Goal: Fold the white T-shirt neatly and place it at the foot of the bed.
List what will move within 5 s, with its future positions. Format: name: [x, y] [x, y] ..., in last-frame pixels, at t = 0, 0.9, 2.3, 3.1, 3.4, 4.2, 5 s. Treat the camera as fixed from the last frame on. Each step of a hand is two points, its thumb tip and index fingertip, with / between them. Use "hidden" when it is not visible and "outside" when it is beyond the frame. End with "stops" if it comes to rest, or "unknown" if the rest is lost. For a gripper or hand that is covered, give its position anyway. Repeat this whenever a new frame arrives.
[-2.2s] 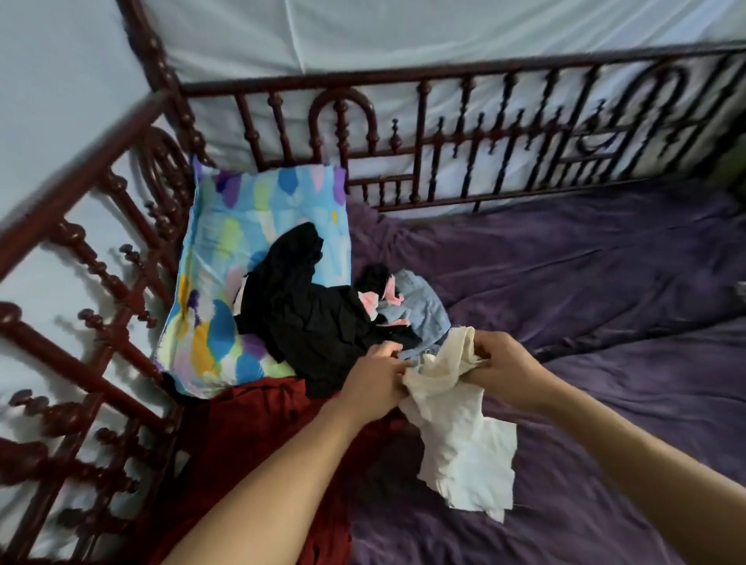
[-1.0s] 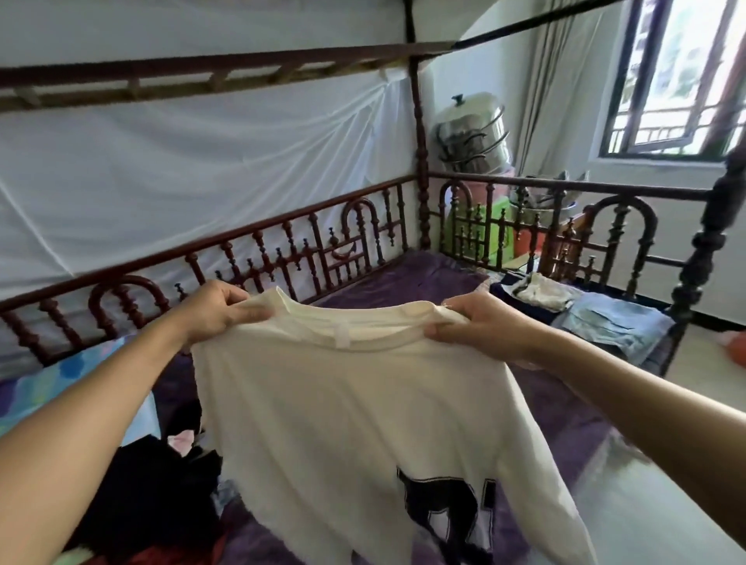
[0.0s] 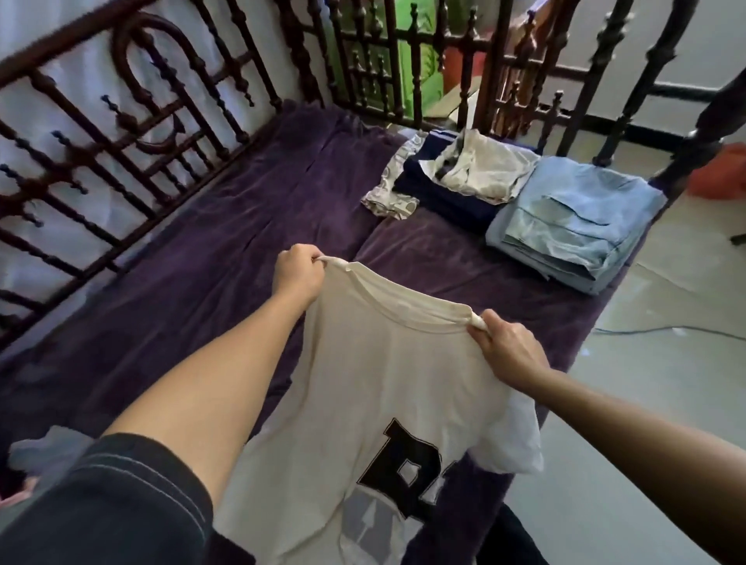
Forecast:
white T-shirt with black print: [373, 419] [423, 356] [422, 386] [440, 399] [441, 405] [448, 397] [440, 391]
left hand: [315, 261]/[324, 265] [320, 373]/[319, 372] [329, 470]/[335, 469] [383, 555]/[388, 547] [412, 534]/[407, 521] [438, 480]/[427, 467] [435, 466]/[425, 458]
right hand: [469, 321]/[490, 333] [424, 286]/[418, 283] [499, 308]/[487, 307] [564, 359]/[560, 358] [519, 400]/[545, 404] [537, 292]/[540, 294] [465, 312]/[467, 319]

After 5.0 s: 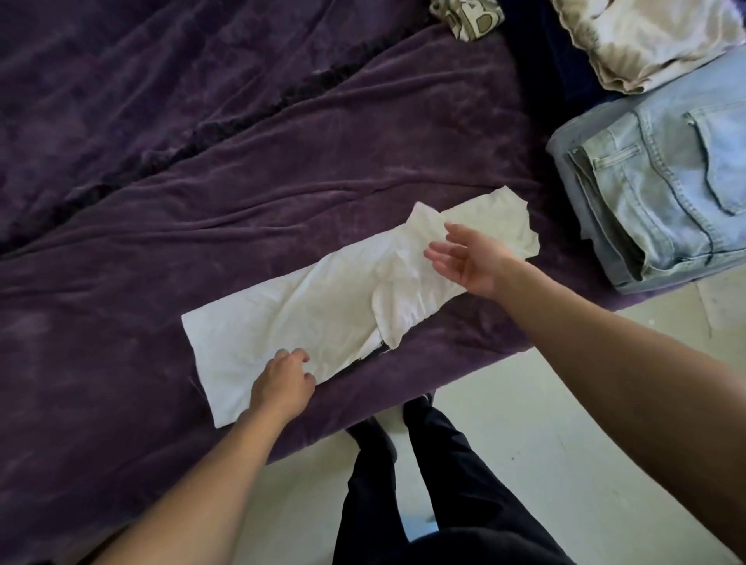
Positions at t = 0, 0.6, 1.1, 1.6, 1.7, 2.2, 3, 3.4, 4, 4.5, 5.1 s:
white T-shirt with black print: [356, 301] [363, 285] [296, 322] [302, 321] [300, 317] [172, 363] [208, 369] [315, 343] outside outside outside
left hand: [306, 368]/[304, 353] [388, 302]/[408, 280] [241, 407]/[242, 393] [325, 340]/[331, 310] [320, 338]/[325, 314] [134, 411]/[145, 396] [215, 346]/[210, 338] [290, 305]/[292, 306] outside outside outside
right hand: [443, 228]/[442, 238] [496, 236]/[505, 235] [325, 322]/[330, 293] [378, 278]/[393, 272] [378, 284]/[390, 278] [196, 352]/[212, 307] [254, 334]/[262, 308] [384, 340]/[395, 323] outside outside outside

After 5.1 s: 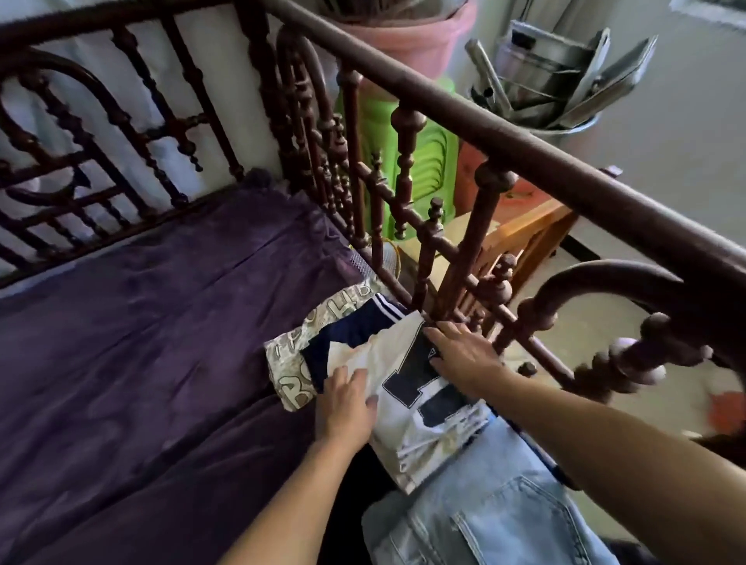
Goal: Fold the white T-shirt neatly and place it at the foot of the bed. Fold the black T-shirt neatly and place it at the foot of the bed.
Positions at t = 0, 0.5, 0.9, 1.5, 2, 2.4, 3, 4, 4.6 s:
white T-shirt with black print: [408, 396] [396, 395] [257, 534] stops
left hand: [375, 390]/[365, 363] [403, 472]/[382, 430] outside unknown
right hand: [432, 359]/[425, 324] [413, 404]/[412, 365] [329, 448]/[335, 437] unknown

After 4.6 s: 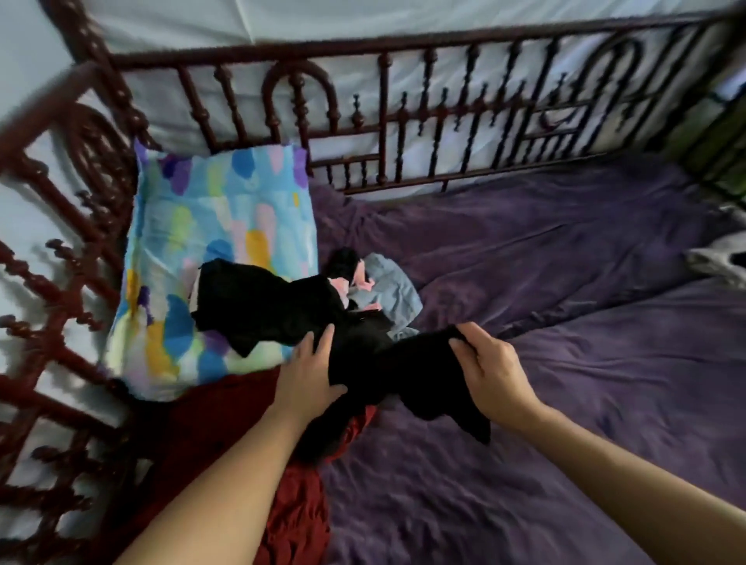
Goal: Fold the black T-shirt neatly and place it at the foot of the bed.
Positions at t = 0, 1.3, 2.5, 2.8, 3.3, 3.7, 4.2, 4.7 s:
black T-shirt: [385, 370] outside [710, 405] [730, 411] [715, 398] [715, 325] outside [722, 246]
left hand: [345, 385]/[328, 325] outside [702, 409]/[685, 398] [727, 405]/[733, 393] outside [713, 241]/[734, 232] [724, 121]/[742, 118] [670, 198]/[673, 187]
right hand: [453, 341]/[453, 346] outside outside [728, 378]/[727, 379] [745, 384]/[728, 367] outside outside outside

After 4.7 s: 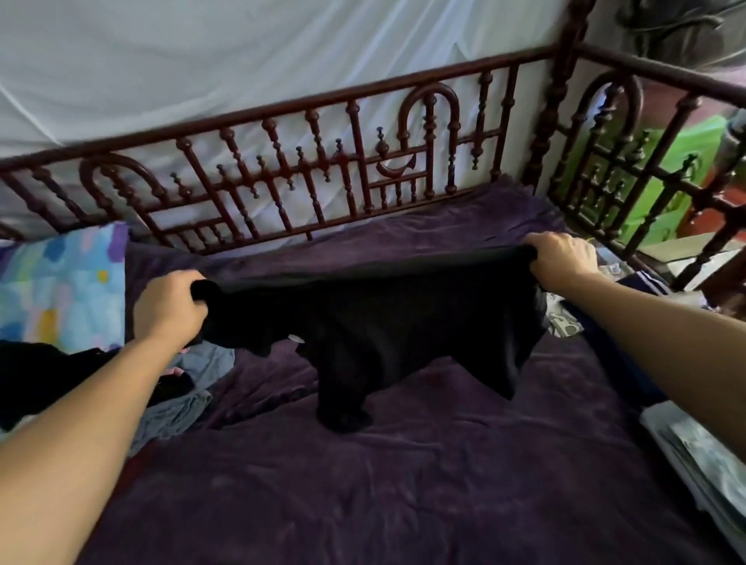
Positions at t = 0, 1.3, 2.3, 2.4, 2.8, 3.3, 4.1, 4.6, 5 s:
black T-shirt: [379, 320] [444, 495] [445, 474] [445, 476] [438, 470] [419, 478] [445, 494] [450, 490] [448, 537]
left hand: [192, 303]/[208, 289] [331, 398]/[322, 403] [329, 435]/[308, 437] [327, 450]/[302, 452] [295, 432]/[283, 435] [331, 402]/[316, 394] [351, 445]/[339, 457] [321, 451]/[325, 452] outside
right hand: [537, 262]/[522, 248] [458, 380]/[461, 369] [496, 375]/[509, 383] [507, 380]/[524, 388] [551, 391]/[565, 389] [368, 366]/[381, 362] [469, 435]/[458, 419] [527, 418]/[528, 406] [597, 494]/[591, 473]

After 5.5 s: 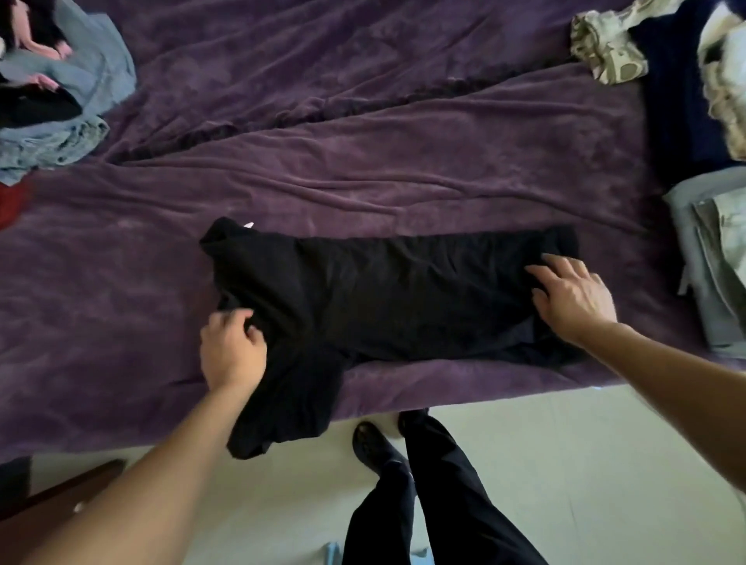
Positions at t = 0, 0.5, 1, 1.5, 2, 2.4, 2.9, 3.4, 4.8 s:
black T-shirt: [390, 309] [387, 305] [363, 300] [338, 306] [336, 296] [362, 293] [451, 288] [469, 291] [447, 293]
left hand: [249, 328]/[247, 313] [243, 260]/[231, 241] [215, 307]/[194, 296] [179, 335]/[178, 326] [182, 318]/[182, 311] [247, 277]/[224, 276] [450, 270]/[438, 260] [477, 299]/[453, 262] [458, 316]/[459, 285]
right hand: [535, 294]/[531, 270] [476, 261]/[475, 244] [298, 399]/[291, 342] [278, 401]/[271, 380] [274, 286]/[282, 256] [315, 298]/[331, 274] [552, 297]/[559, 287] [553, 278]/[572, 284] [521, 295]/[536, 295]

